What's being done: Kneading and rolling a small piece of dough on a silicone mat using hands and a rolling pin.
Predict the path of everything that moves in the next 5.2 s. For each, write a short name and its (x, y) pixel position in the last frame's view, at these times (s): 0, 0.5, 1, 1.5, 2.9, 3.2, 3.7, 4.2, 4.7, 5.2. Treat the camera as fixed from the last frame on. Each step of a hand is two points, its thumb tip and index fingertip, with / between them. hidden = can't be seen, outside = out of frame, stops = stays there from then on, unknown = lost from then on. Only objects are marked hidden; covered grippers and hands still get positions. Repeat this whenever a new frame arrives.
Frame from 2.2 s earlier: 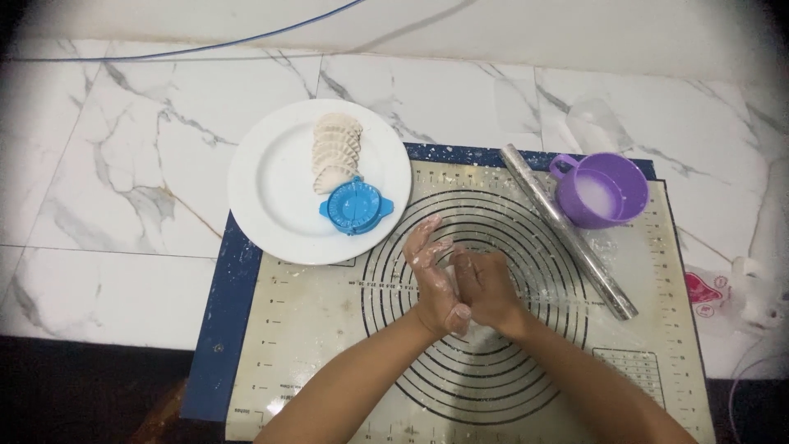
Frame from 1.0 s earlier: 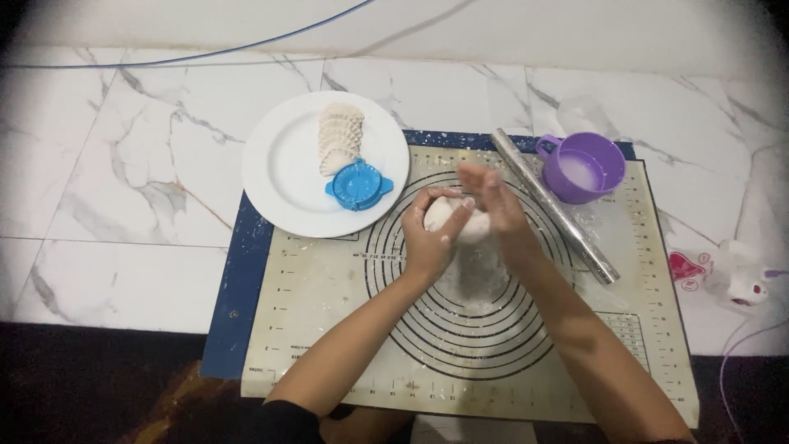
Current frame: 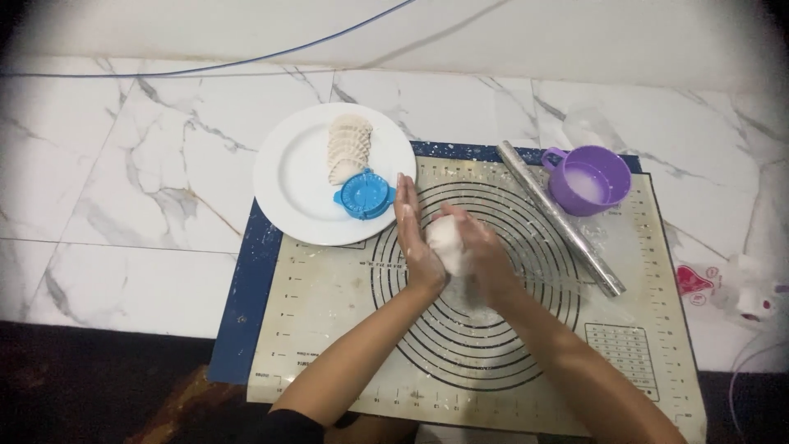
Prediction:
large white dough lump: (446, 243) (462, 256) (457, 240) (455, 237) (469, 255) (480, 266) (462, 258) (455, 251) (459, 247) (449, 250)
left hand: (408, 208)/(400, 175) (451, 235)/(436, 183) (446, 218)/(449, 196) (434, 223)/(434, 205) (441, 204)/(449, 197) (458, 218)/(465, 197) (425, 224)/(441, 200) (429, 212)/(436, 195) (427, 214)/(431, 198) (466, 218)/(450, 232)
right hand: (455, 202)/(432, 209) (465, 216)/(453, 238) (456, 222)/(450, 211) (468, 197)/(454, 231) (489, 237)/(466, 242) (482, 265)/(477, 243) (462, 235)/(464, 259) (454, 231)/(465, 263) (466, 228)/(463, 231) (550, 256)/(550, 235)

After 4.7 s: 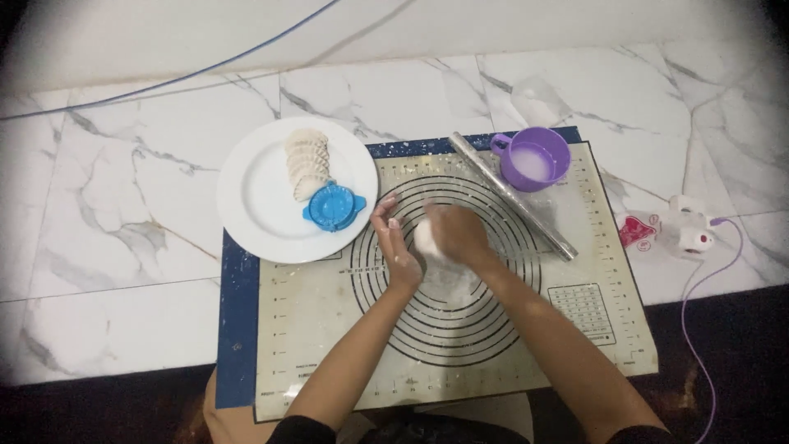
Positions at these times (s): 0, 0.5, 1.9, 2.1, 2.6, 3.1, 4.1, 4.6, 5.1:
large white dough lump: (428, 238) (418, 241) (427, 254) (426, 253) (427, 252) (425, 251) (387, 254) (359, 280) (340, 292)
small white dough piece: hidden hidden hidden hidden hidden (439, 234) (439, 234) (433, 239) (443, 214)
clear plastic ruler: hidden (514, 233) (458, 252) (456, 250) (456, 246) (450, 247) (491, 226) (507, 237) (507, 237)
left hand: (392, 216)/(394, 198) (429, 211)/(417, 226) (451, 265)/(421, 236) (449, 263)/(420, 237) (447, 265)/(419, 233) (446, 263)/(420, 231) (413, 265)/(383, 238) (385, 286)/(358, 265) (420, 233)/(392, 211)
right hand: (432, 218)/(431, 220) (508, 235)/(506, 214) (473, 277)/(475, 266) (469, 276)/(471, 265) (460, 261)/(464, 260) (459, 265)/(461, 263) (504, 242)/(507, 237) (446, 251)/(440, 230) (453, 222)/(447, 206)

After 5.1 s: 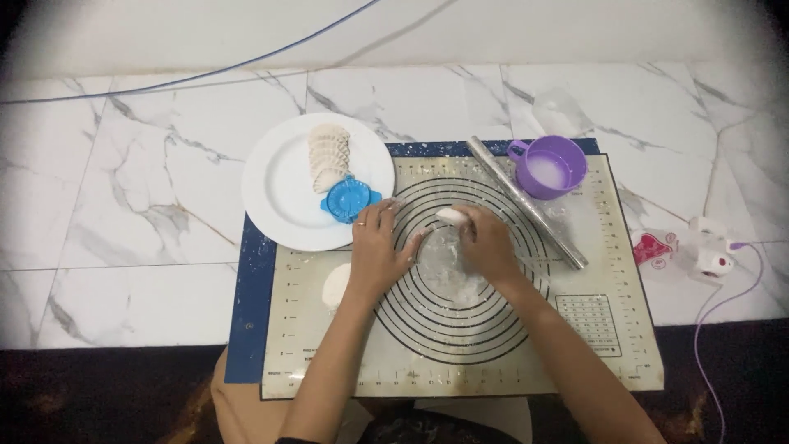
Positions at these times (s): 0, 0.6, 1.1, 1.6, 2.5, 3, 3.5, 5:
small white dough piece: (451, 216) (452, 260) (457, 262) (459, 269) (447, 251) (448, 260) (443, 259) (459, 267)
left hand: (428, 230)/(402, 207) (424, 238)/(406, 218) (441, 275)/(441, 255) (457, 286)/(455, 256) (456, 273)/(446, 244) (452, 263)/(446, 243) (450, 263)/(440, 250) (458, 261)/(455, 260)
right hand: (461, 223)/(455, 208) (473, 259)/(442, 246) (473, 288)/(461, 254) (464, 281)/(457, 252) (459, 263)/(459, 234) (462, 263)/(451, 247) (466, 255)/(455, 243) (473, 263)/(457, 252)

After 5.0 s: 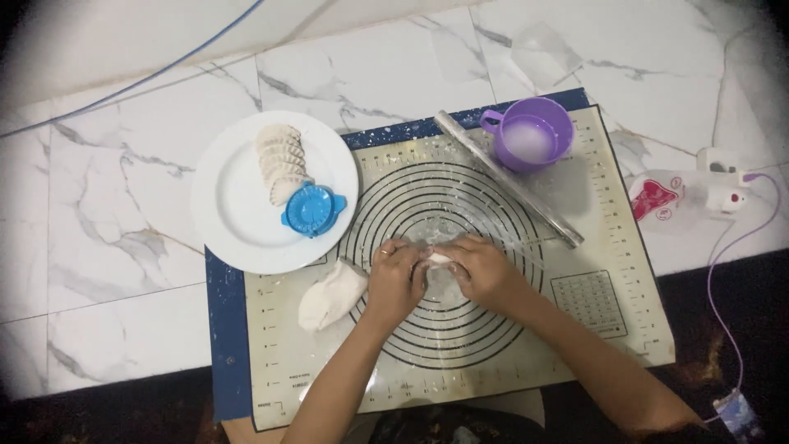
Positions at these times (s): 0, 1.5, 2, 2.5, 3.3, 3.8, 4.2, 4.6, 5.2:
small white dough piece: (438, 259) (428, 260) (446, 239) (481, 261) (447, 278) (442, 276) (439, 271) stops
left hand: (431, 258)/(427, 257) (437, 272)/(421, 254) (429, 264)/(414, 248) (429, 267)/(418, 251) (434, 277)/(432, 260) (436, 286)/(435, 266) (437, 277)/(432, 265) (432, 272)/(431, 265) (423, 272)/(432, 269)
right hand: (447, 258)/(430, 247) (435, 263)/(419, 252) (447, 246)/(435, 228) (487, 269)/(475, 249) (455, 283)/(451, 245) (453, 285)/(439, 262) (446, 273)/(438, 261) (451, 267)/(439, 256) (448, 279)/(436, 245)

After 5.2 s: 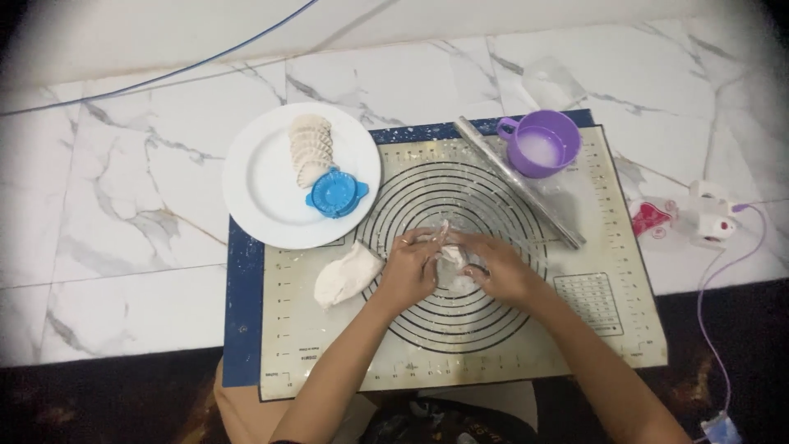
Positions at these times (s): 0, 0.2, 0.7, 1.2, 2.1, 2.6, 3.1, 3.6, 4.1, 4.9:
left hand: (441, 253)/(449, 252) (448, 257)/(449, 255) (455, 266)/(450, 241) (453, 262)/(446, 245) (447, 256)/(448, 251) (449, 256)/(452, 251) (444, 257)/(447, 257) (451, 255)/(447, 254) (451, 255)/(448, 241) (454, 262)/(454, 255)
right hand: (461, 264)/(451, 233) (463, 266)/(450, 245) (460, 250)/(446, 240) (466, 274)/(453, 248) (464, 257)/(453, 242) (474, 276)/(473, 235) (458, 270)/(449, 238) (454, 256)/(446, 240) (464, 270)/(450, 241) (462, 267)/(459, 248)

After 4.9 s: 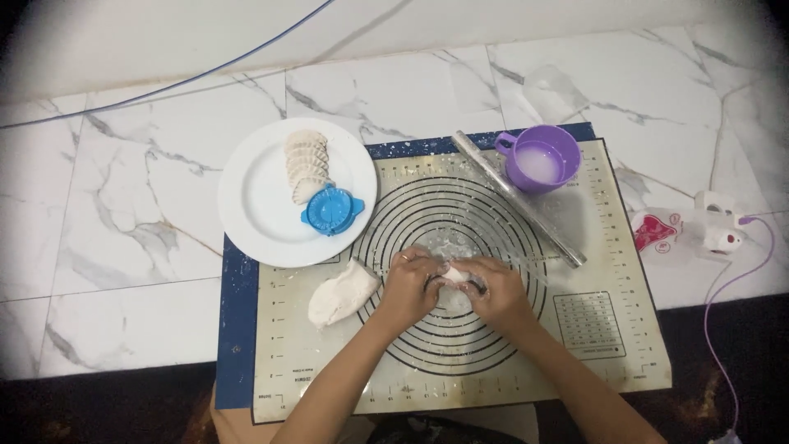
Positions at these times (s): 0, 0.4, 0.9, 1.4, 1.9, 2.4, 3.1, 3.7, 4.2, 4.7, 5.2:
left hand: (446, 278)/(447, 271) (443, 274)/(443, 269) (439, 281)/(440, 274) (438, 278)/(434, 277) (435, 274)/(436, 273) (431, 268)/(435, 266) (445, 282)/(441, 270) (442, 284)/(441, 268) (440, 288)/(441, 265) (446, 279)/(447, 267) (446, 284)/(443, 270)
right hand: (454, 283)/(452, 264) (460, 279)/(453, 259) (465, 281)/(457, 265) (452, 280)/(446, 273) (456, 277)/(446, 266) (449, 273)/(448, 244) (454, 277)/(451, 265) (460, 286)/(453, 264) (457, 280)/(449, 262) (458, 268)/(455, 277) (476, 288)/(457, 270)

